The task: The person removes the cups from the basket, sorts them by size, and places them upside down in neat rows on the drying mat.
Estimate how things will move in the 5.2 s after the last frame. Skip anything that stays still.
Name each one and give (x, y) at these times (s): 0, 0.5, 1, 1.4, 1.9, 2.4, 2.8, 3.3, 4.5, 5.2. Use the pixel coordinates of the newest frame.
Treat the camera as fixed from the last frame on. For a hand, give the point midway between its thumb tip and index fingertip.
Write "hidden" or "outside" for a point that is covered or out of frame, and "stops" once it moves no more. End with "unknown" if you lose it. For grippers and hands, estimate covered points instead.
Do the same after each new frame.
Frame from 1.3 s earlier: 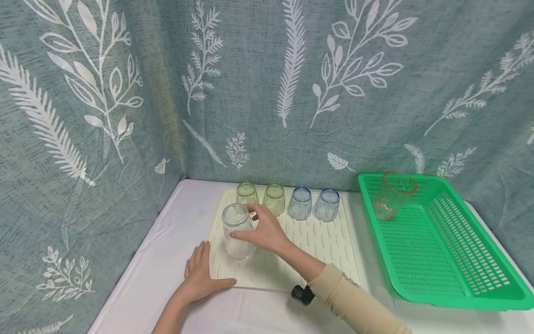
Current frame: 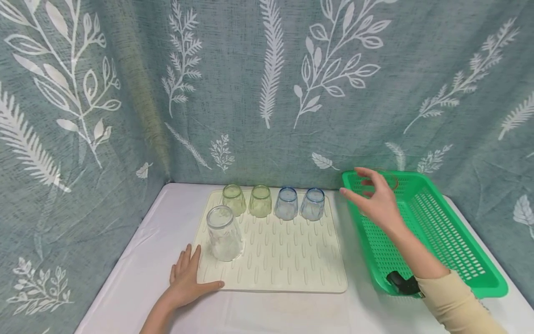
tall pink transparent cup: (375, 190) (375, 190) (375, 190) (375, 192) (375, 193) (375, 194) (378, 192) (387, 184) (324, 218) (308, 240)
right hand: (335, 178) (376, 170) (374, 185) (368, 190) (363, 191) (363, 191) (366, 187) (372, 180) (313, 215) (297, 235)

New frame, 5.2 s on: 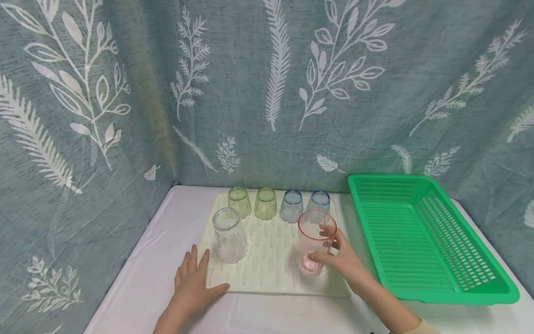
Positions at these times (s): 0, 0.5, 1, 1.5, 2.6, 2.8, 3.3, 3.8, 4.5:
tall pink transparent cup: (315, 241) (312, 243) (300, 244) (293, 250) (294, 239) (293, 237) (291, 238) (292, 234) (286, 234)
left hand: (210, 266) (253, 254) (267, 240) (273, 242) (254, 233) (254, 234) (253, 242) (211, 244) (207, 259)
right hand: (303, 237) (299, 239) (291, 243) (283, 251) (303, 231) (302, 230) (301, 227) (298, 219) (281, 219)

